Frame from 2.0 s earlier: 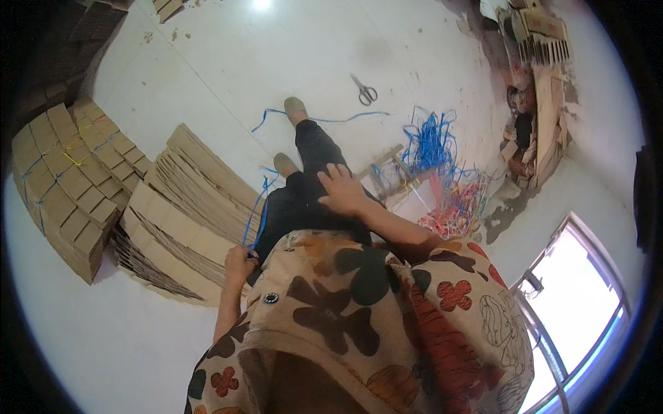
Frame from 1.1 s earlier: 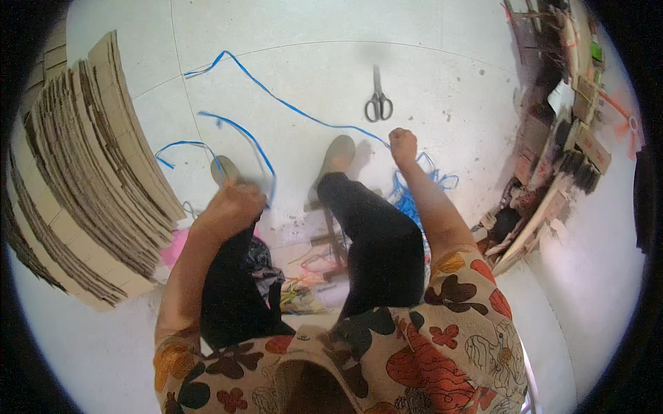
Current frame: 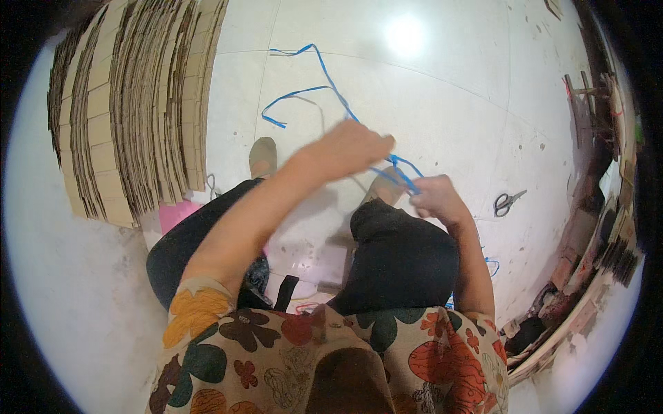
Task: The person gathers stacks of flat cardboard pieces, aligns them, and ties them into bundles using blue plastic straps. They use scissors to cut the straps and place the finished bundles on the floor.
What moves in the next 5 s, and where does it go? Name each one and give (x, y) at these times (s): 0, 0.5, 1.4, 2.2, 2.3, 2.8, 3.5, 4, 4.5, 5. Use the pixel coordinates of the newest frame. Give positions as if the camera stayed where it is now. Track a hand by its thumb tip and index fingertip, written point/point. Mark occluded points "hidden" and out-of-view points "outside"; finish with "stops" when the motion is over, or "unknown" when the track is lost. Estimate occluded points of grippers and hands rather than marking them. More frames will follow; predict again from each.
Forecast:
blue plastic strap: (394, 160) (405, 99) (394, 94) (390, 76) stops
blue plastic strap: (340, 98) (340, 98) (345, 129) (324, 117) (322, 123) (303, 113) stops
stack of flat cardboard pieces: (171, 103) (171, 103) (171, 103) (171, 103) (171, 103) (171, 103) (171, 103) (171, 103) (154, 104) (158, 117)
left hand: (372, 152)/(372, 146) (287, 38)/(292, 32) (299, 113)/(301, 109) (111, 182)/(42, 129) unknown
right hand: (417, 189)/(410, 186) (498, 151)/(500, 150) (420, 106)/(418, 103) (408, 154)/(408, 141) (413, 158)/(412, 147) (396, 114)/(395, 98) (196, 111)/(202, 106) (191, 90)/(194, 91) (178, 86)/(183, 90) (187, 92)/(187, 103)

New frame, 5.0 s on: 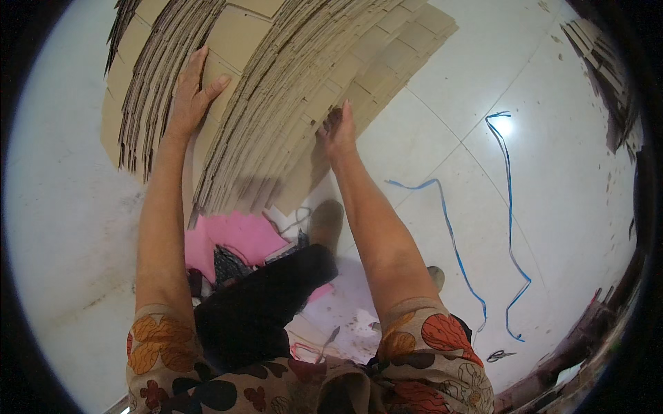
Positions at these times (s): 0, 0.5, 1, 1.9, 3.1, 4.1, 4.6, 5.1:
stack of flat cardboard pieces: (285, 93) (289, 105) (294, 117) (473, 204) (454, 226) (468, 228) (532, 272) (610, 274)
left hand: (228, 79)/(203, 48) (216, 82)/(203, 48) (230, 112)/(215, 60) (468, 83)/(441, 22) (443, 219)/(436, 175) (448, 232)/(439, 199) (534, 289)/(544, 194) unknown
right hand: (346, 101)/(330, 104) (351, 107)/(344, 109) (370, 111)/(349, 105) (612, 226)/(597, 187) (474, 268)/(510, 251) (492, 271)/(490, 252) (565, 334)/(585, 293) unknown

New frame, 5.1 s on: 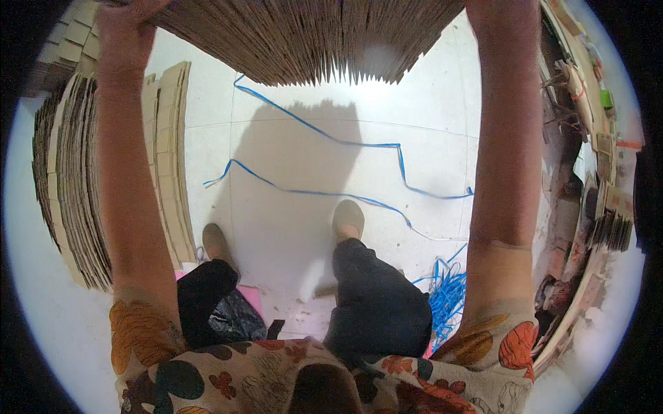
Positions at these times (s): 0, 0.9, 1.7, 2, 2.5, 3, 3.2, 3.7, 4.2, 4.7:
stack of flat cardboard pieces: (316, 31) (298, 71) (267, 111) (284, 150) (293, 167) stops
left hand: (140, 17)/outside (207, 42)/(204, 29) (153, 50)/(159, 21) (242, 145)/(231, 131) (259, 189)/(248, 174) stops
right hand: outside (374, 15)/outside (383, 29)/(378, 24) (326, 149)/(333, 156) (329, 183)/(333, 188) (366, 71)/(373, 83) (360, 71)/(370, 76) (356, 69)/(367, 72) (350, 70)/(360, 67) (343, 66)/(354, 65)

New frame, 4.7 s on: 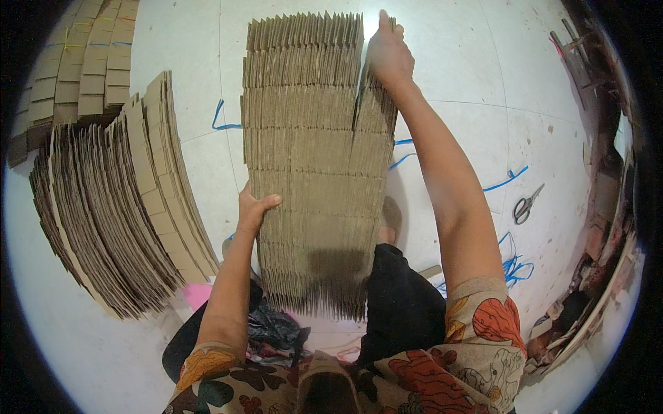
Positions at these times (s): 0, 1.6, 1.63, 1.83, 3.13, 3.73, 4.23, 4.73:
right hand: (368, 37)/(381, 34) (349, 38)/(326, 36) (349, 38)/(328, 36) (347, 37)/(333, 36) (322, 39)/(297, 35) (303, 35)/(279, 30) (299, 41)/(274, 41) (300, 42)/(276, 41)

